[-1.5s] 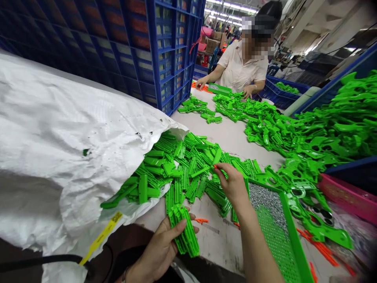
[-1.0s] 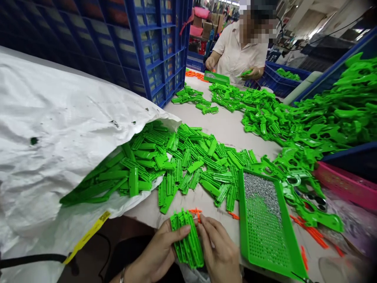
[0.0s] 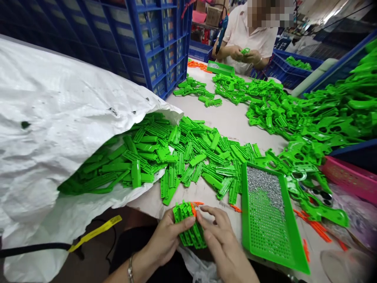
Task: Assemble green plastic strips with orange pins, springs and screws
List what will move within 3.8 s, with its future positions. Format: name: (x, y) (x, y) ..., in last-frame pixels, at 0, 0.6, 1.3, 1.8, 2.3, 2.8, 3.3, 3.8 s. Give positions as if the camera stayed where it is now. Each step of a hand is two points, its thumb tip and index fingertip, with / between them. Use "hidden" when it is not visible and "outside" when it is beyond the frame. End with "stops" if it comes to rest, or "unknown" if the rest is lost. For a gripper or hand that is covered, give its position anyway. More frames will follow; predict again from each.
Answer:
bunch of green plastic strips: (188, 226) (182, 217) (182, 218) (200, 223) (239, 247) (239, 241) (241, 247) (240, 253)
orange pin with spring: (194, 211) (186, 202) (188, 203) (205, 202) (245, 222) (244, 218) (248, 224) (250, 230)
green plastic cover strip: hidden (197, 216) (191, 215) (211, 224) (250, 253) (249, 246) (251, 253) (250, 258)
left hand: (197, 218)/(198, 207) (189, 210)/(189, 199) (197, 215)/(196, 206) (209, 215)/(208, 208) (251, 243)/(250, 235) (250, 236)/(249, 230) (254, 243)/(251, 236) (254, 249)/(252, 243)
right hand: (205, 226)/(195, 213) (202, 225)/(200, 204) (200, 236)/(196, 216) (213, 245)/(213, 234) unknown

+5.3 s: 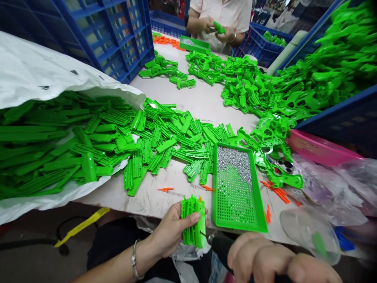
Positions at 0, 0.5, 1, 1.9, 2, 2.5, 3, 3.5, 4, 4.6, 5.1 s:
bunch of green plastic strips: (191, 222) (192, 233) (171, 221) (134, 217) (135, 216) (144, 213) (151, 211) (140, 209) (142, 211) (146, 209) (174, 214)
orange pin with spring: (200, 200) (202, 226) hidden hidden hidden hidden hidden hidden hidden hidden hidden
orange pin with spring: (168, 190) (168, 190) (168, 190) (163, 192) (165, 189) (159, 198) (162, 196) (152, 194) (153, 193) (156, 188) (180, 190)
green plastic cover strip: (200, 224) (196, 231) hidden hidden hidden hidden hidden hidden hidden hidden hidden
green plastic cover strip: hidden hidden hidden hidden hidden hidden hidden (167, 187) (153, 203) (159, 207) (184, 215)
left hand: (203, 214)/(201, 210) (192, 243)/(199, 227) (184, 221)/(187, 212) (136, 205)/(141, 194) (137, 205)/(142, 194) (153, 205)/(157, 196) (157, 198)/(161, 193) (145, 196)/(148, 190) (149, 202)/(152, 191) (154, 202)/(157, 193) (179, 204)/(182, 199)

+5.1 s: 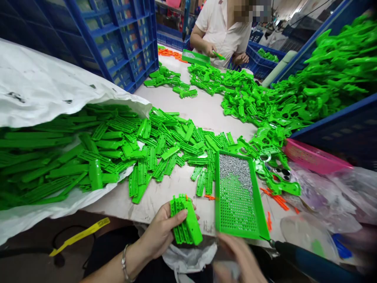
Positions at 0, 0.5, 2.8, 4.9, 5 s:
bunch of green plastic strips: (184, 221) (202, 230) (200, 235) (183, 231) (179, 231)
blue electric screwdriver: (312, 263) (329, 243) (289, 263) (301, 247) (301, 247)
orange pin with spring: (186, 197) (208, 206) (209, 212) hidden hidden
green plastic cover strip: (193, 222) (212, 233) (209, 239) hidden hidden
left hand: (189, 211)/(190, 206) (211, 220)/(211, 215) (212, 225)/(211, 223) (194, 224)/(194, 225) (189, 219)/(190, 218)

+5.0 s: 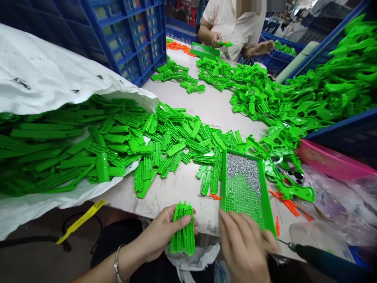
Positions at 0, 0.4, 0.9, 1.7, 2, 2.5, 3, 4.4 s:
bunch of green plastic strips: (183, 229) (163, 216) (164, 209) (173, 222) (173, 222) (171, 220) (174, 222) (168, 215)
orange pin with spring: (214, 197) (214, 197) (207, 200) (184, 213) (184, 208) (182, 207) (183, 207) (175, 200)
left hand: (193, 218)/(194, 217) (169, 204)/(175, 198) (171, 200)/(172, 192) (181, 215)/(183, 205) (179, 218)/(182, 206) (180, 217)/(182, 205) (180, 211)/(185, 202) (174, 206)/(177, 197)

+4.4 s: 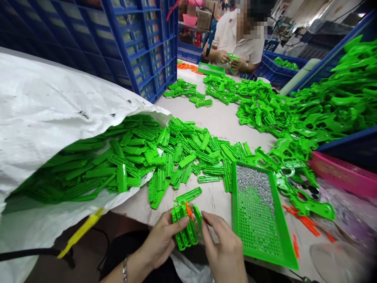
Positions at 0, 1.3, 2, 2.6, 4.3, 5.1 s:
bunch of green plastic strips: (184, 226) (182, 236) (183, 234) (183, 229) (226, 244) (230, 251)
blue electric screwdriver: (325, 278) (325, 278) hidden hidden outside outside
orange pin with spring: (189, 211) (186, 218) (187, 216) (188, 215) (233, 217) (238, 226)
green plastic cover strip: (198, 218) (206, 207) (206, 214) (190, 223) (234, 245) (237, 254)
left hand: (191, 217)/(192, 208) (186, 222)/(186, 217) (188, 222)/(189, 214) (193, 229)/(193, 217) (236, 233)/(238, 231) (242, 245)/(241, 241)
right hand: (206, 221)/(201, 212) (213, 212)/(209, 207) (205, 220)/(204, 205) (198, 240)/(195, 221) outside/(361, 250) unknown

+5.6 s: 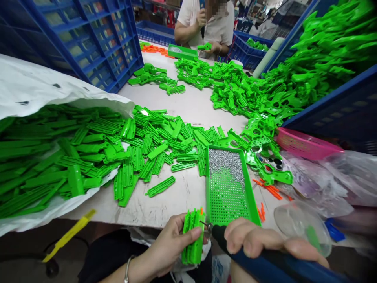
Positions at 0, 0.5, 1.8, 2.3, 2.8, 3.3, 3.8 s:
bunch of green plastic strips: (191, 237) (190, 229) (190, 228) (181, 248) (131, 259) (116, 246) (122, 238)
blue electric screwdriver: (283, 263) (306, 237) hidden hidden (276, 262) stops
orange pin with spring: (201, 211) (199, 203) (197, 201) hidden hidden hidden hidden
green plastic cover strip: (199, 238) (198, 230) (196, 226) hidden hidden hidden hidden
left hand: (206, 230)/(205, 231) (201, 218)/(203, 217) (202, 218)/(202, 215) (184, 252)/(195, 234) (152, 243)/(148, 255) (117, 230)/(126, 217) (128, 215)/(139, 209)
right hand: (308, 254)/(261, 253) (325, 254)/(295, 213) unknown

